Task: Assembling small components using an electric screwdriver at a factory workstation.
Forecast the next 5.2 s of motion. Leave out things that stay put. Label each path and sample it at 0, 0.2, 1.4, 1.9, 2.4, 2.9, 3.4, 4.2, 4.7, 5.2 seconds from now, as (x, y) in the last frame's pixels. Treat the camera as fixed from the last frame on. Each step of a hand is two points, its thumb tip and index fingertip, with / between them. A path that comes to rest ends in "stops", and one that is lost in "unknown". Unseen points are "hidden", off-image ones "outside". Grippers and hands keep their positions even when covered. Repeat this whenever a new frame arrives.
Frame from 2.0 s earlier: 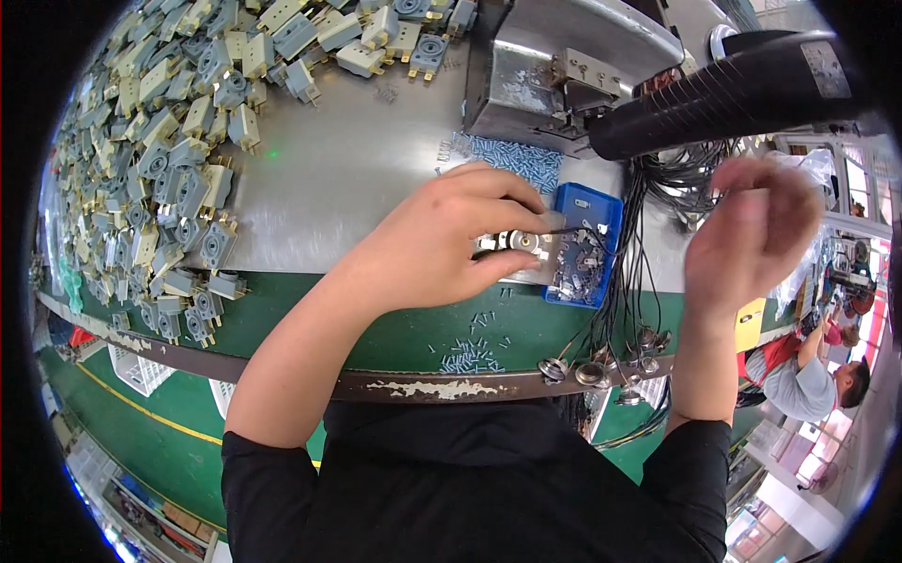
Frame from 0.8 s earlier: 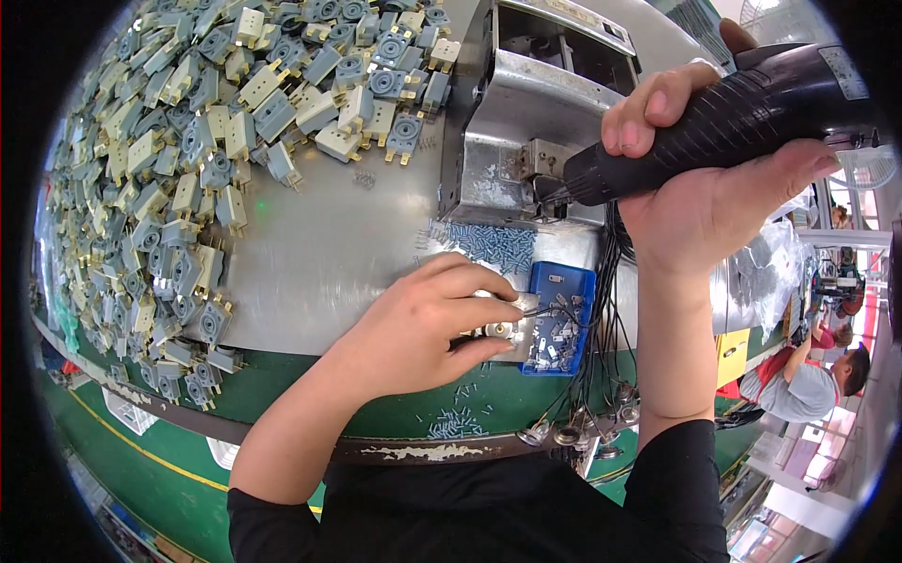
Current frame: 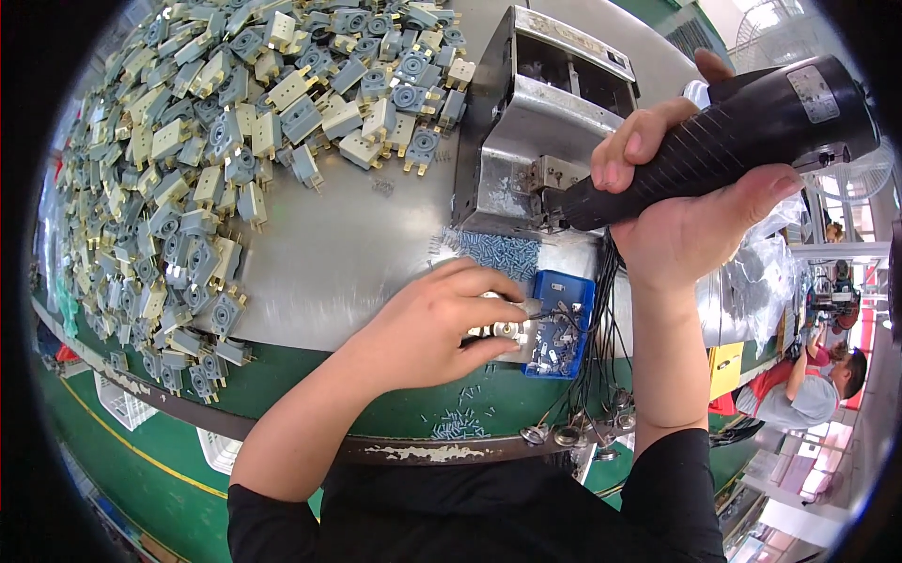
black electric screwdriver: (719, 145) (719, 204) (679, 340) (737, 260) (729, 132) (717, 125) (688, 268) (674, 274) (645, 316) (644, 324)
left hand: (506, 347)/(521, 318) (505, 348)/(519, 317) (512, 339)/(519, 310) (507, 338)/(530, 310) (499, 341)/(520, 313) (501, 345)/(520, 316) (514, 338)/(517, 305) stops
right hand: (828, 221)/(686, 49) (843, 253)/(672, 67) (718, 472)/(659, 273) (839, 378)/(790, 152) (823, 177)/(699, 48) (810, 179)/(689, 51) (826, 391)/(673, 76) (795, 403)/(655, 108) (739, 454)/(647, 181) (702, 466)/(618, 244)

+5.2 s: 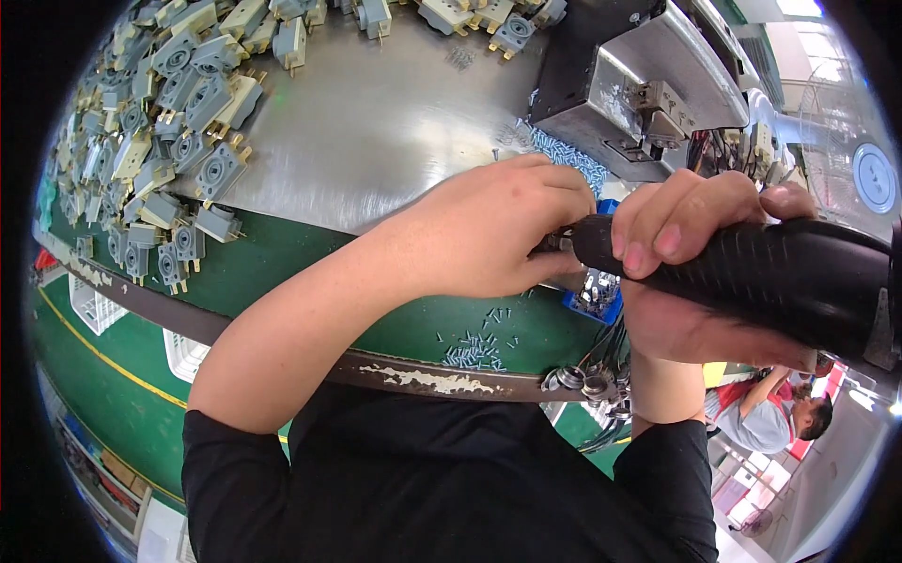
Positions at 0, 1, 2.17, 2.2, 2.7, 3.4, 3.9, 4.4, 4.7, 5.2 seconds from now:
black electric screwdriver: (754, 272) (797, 156) stops
thermostat assembly with black lead: (557, 243) (564, 272) (768, 223) (771, 226) (771, 226) hidden hidden hidden hidden hidden
round metal capsule with black lead: hidden hidden hidden hidden hidden (575, 263) (556, 249) (579, 252) (585, 277) (572, 275)
left hand: (570, 270)/(576, 224) (549, 283)/(574, 258) (554, 290)/(570, 237) (552, 290)/(567, 239) (557, 302)/(566, 264) (594, 327)/(611, 220) (563, 273)/(588, 226) (594, 267)/(586, 230) (604, 301)/(587, 257) (581, 310)/(578, 259)
right hand: (781, 428)/(786, 178) (706, 253)/(695, 225) (763, 229)/(761, 237) (764, 232)/(761, 239) (643, 320)/(660, 310) (630, 264)/(636, 257) (603, 258)/(599, 236) (615, 275)/(625, 267) (620, 289)/(635, 277) (611, 295)/(617, 281)

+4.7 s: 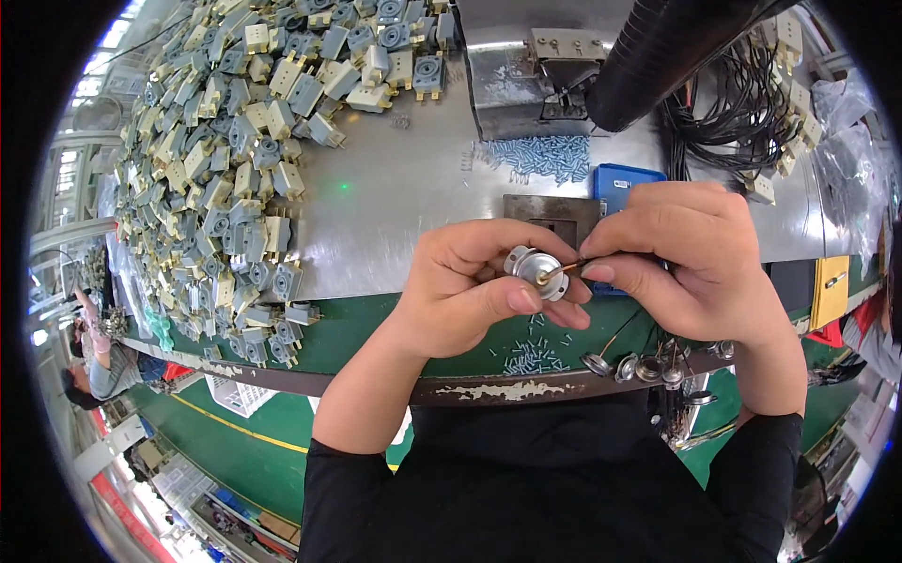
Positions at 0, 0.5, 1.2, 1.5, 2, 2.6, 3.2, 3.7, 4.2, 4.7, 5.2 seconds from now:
round metal capsule with black lead: (538, 273) (513, 279) (519, 291) (519, 286) (527, 299) (537, 306) (551, 276) (531, 240) (554, 282) (545, 291) (543, 311)
left hand: (532, 297)/(562, 246) (502, 315)/(531, 257) (543, 343)/(538, 277) (549, 321)/(522, 247) (552, 335)/(522, 274) (557, 331)/(522, 284) (514, 249)/(523, 261) (490, 219)/(506, 222) (535, 253)/(568, 295) (558, 312)/(564, 299) (562, 325)/(564, 302)
right hand: (593, 269)/(596, 251) (586, 278)/(576, 264) (577, 286)/(583, 279) (568, 272)/(568, 263) (566, 285)/(560, 276) (575, 285)/(562, 272) (586, 256)/(570, 234) (570, 267)/(541, 210) (590, 279)/(577, 251) (561, 288)/(609, 288) (557, 306)/(609, 296)

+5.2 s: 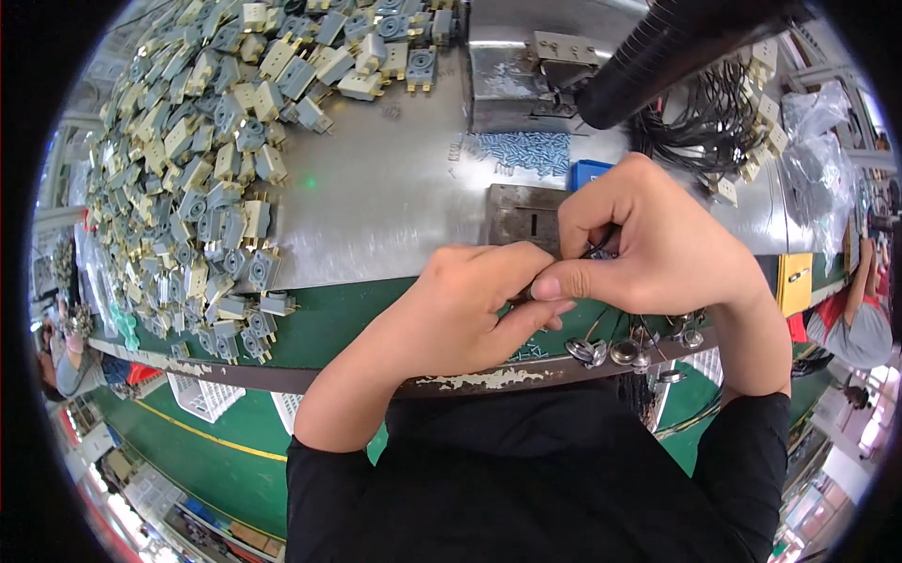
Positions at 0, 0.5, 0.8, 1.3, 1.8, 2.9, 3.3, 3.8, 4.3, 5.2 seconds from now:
round metal capsule with black lead: (533, 291) (552, 284) (524, 248) (529, 241) (519, 229) (522, 230) (566, 238) (617, 268) (578, 266) (700, 285)
grey and cream switch housing: (276, 304) (276, 304) (276, 304) (276, 304) (276, 304) (276, 304) (276, 304) (276, 304) (290, 322) (477, 255)
left hand: (549, 306)/(551, 284) (558, 310)/(571, 293) (533, 250)/(549, 241) (548, 254)/(560, 254) (544, 235)/(542, 238) (522, 233)/(551, 243) (524, 333)/(544, 267) (281, 332)/(261, 304) (298, 335)/(283, 309) (499, 228)/(532, 202)
right hand: (548, 285)/(595, 277) (580, 250)/(563, 233) (599, 263)/(544, 222) (588, 242)/(536, 221) (581, 243)/(524, 197) (583, 240)/(539, 206) (616, 242)/(580, 210) (620, 245)/(616, 214) (612, 232)/(612, 221) (652, 188)/(642, 173)

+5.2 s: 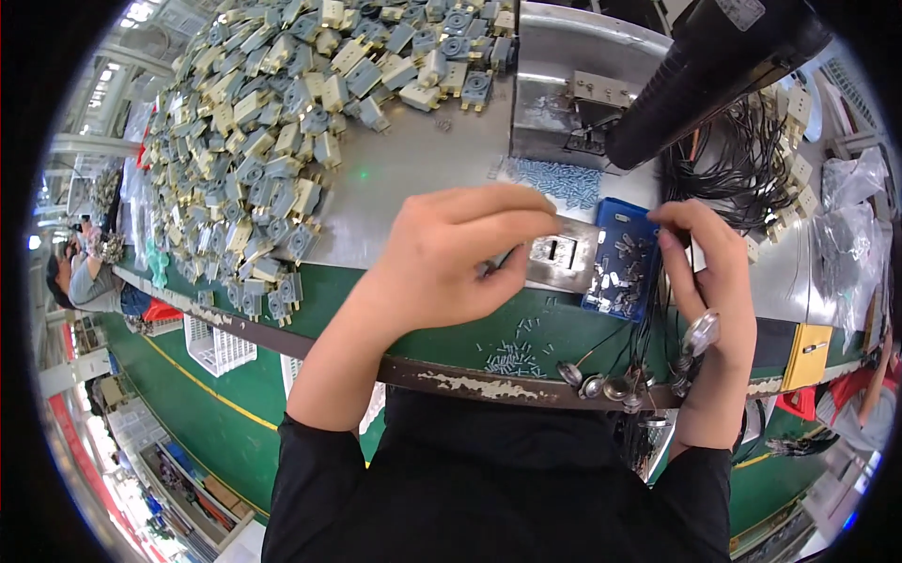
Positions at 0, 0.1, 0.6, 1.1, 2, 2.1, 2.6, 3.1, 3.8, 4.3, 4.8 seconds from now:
round metal capsule with black lead: (700, 334) (690, 344) (672, 365) (686, 361) (625, 300) (619, 273) (627, 202) (605, 229) (561, 241) (564, 252) (561, 253)
grey and cream switch housing: (493, 265) (523, 258) (561, 253) (554, 248) (554, 248) (554, 248) (558, 252) (551, 250) (551, 243) (551, 250) (546, 251)
left hand: (520, 246)/(551, 227) (532, 242)/(560, 223) (551, 275)/(560, 246) (514, 204)/(525, 181) (496, 200)/(518, 185) (512, 212)/(537, 206) (544, 247)/(559, 230) (551, 265)/(555, 240) (558, 260)/(571, 219) (558, 273)/(572, 234) (557, 277)/(572, 240)
right hand: (670, 232)/(662, 218) (667, 240)/(657, 228) (657, 258)/(649, 240) (665, 261)/(649, 239) (652, 332)/(643, 316) (639, 310)/(644, 295) (660, 236)/(636, 228) (632, 251)/(623, 234) (601, 252)/(592, 234) (602, 263)/(591, 249) (617, 267)/(590, 247)

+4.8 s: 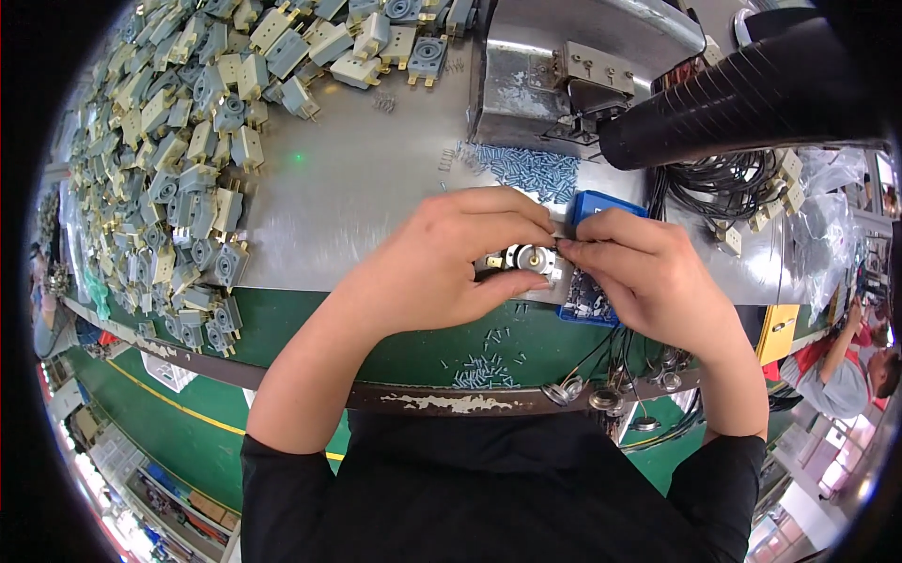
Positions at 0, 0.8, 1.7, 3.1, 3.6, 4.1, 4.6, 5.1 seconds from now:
black electric screwdriver: (747, 96) (747, 96) (755, 92) (778, 223) (726, 287) (736, 291) (733, 321) (808, 88)
right hand: (597, 270)/(568, 251) (581, 247)/(586, 204) (880, 179)/(726, 0) unknown

